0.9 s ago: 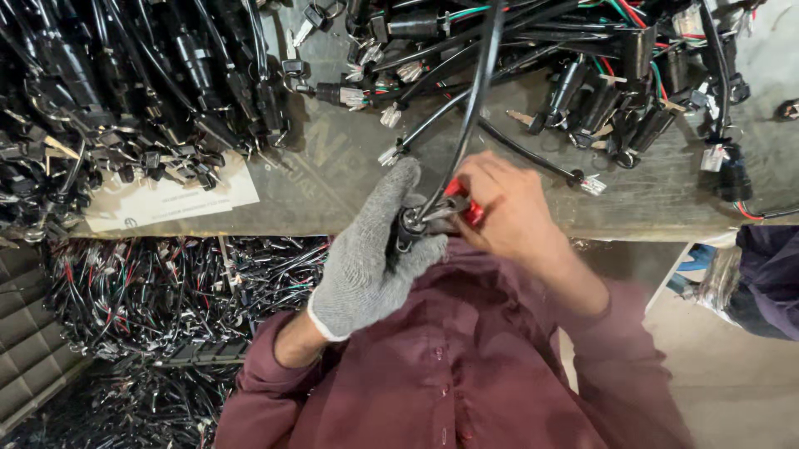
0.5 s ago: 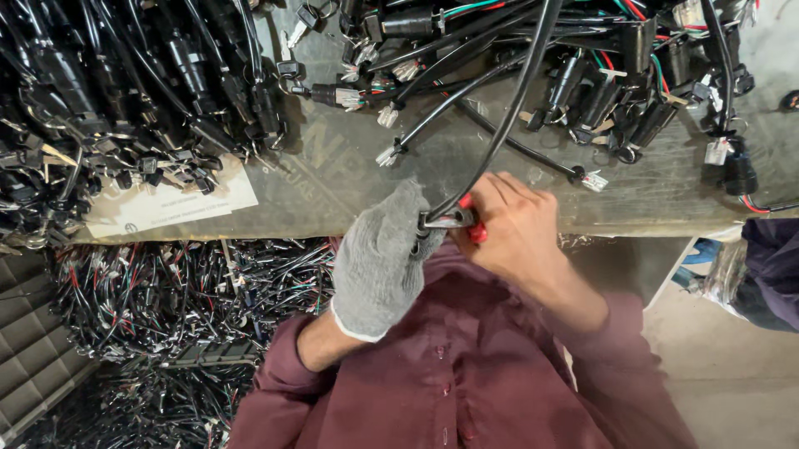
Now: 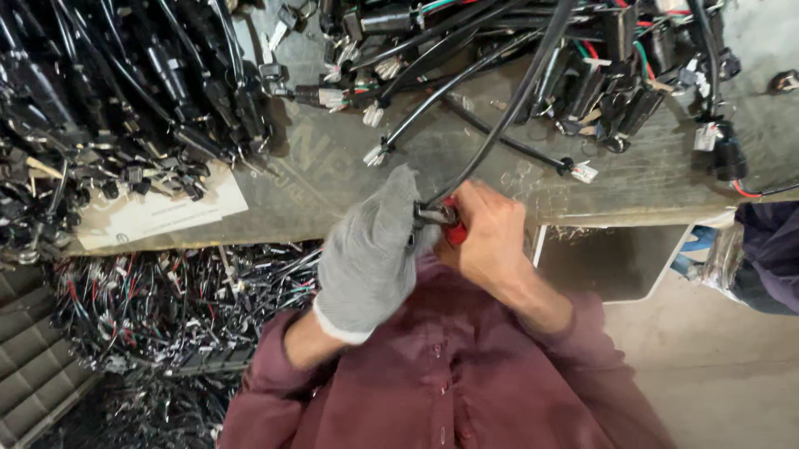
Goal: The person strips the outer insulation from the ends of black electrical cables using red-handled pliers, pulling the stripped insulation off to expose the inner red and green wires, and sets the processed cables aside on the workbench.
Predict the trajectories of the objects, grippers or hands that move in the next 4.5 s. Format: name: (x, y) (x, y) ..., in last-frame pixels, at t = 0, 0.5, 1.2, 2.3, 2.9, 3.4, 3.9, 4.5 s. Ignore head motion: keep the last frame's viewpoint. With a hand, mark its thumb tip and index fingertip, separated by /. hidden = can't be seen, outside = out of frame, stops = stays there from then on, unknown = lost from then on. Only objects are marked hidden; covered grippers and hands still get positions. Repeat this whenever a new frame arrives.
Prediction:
red-handled pliers: (449, 218) (450, 210) (472, 148) stops
black cable with key switch: hidden hidden hidden (430, 294) (441, 241) (417, 112) (317, 210) (333, 164)
left hand: (410, 230)/(402, 172) (427, 246)/(419, 183) (314, 155)/(256, 95) (453, 232)/(461, 202) (521, 315)/(526, 269) (361, 175)/(408, 166) (430, 215)/(408, 190) (446, 237)/(423, 191)
right hand: (437, 217)/(447, 195) (424, 227)/(435, 194) outside (436, 317)/(411, 291) (723, 340)/(554, 330) (541, 144)/(523, 76) (447, 210)/(443, 171) (459, 190)/(442, 178)

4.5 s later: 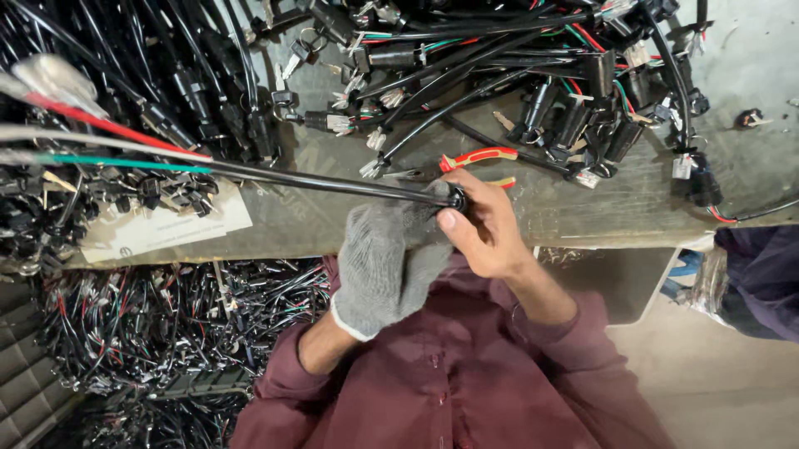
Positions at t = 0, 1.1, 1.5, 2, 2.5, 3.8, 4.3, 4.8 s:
red-handled pliers: (468, 162) (468, 162) (465, 167) (445, 226) (433, 217) (425, 171) (437, 164) (437, 164)
black cable with key switch: (337, 186) (357, 112) (393, 116) (463, 144) (410, 144) (254, 115) hidden hidden
left hand: (442, 256)/(421, 212) (414, 211)/(412, 171) (388, 219)/(390, 191) (400, 246)/(419, 243) (412, 248)/(379, 202) (296, 209)/(261, 168) (363, 137)/(328, 83) (392, 133)/(372, 72)
right hand: (454, 213)/(438, 201) (423, 214)/(441, 168) (458, 186)/(483, 155) (422, 222)/(431, 201) (429, 228)/(434, 198) (418, 189)/(443, 143) (527, 18)/(519, 14) (490, 19)/(474, 7)

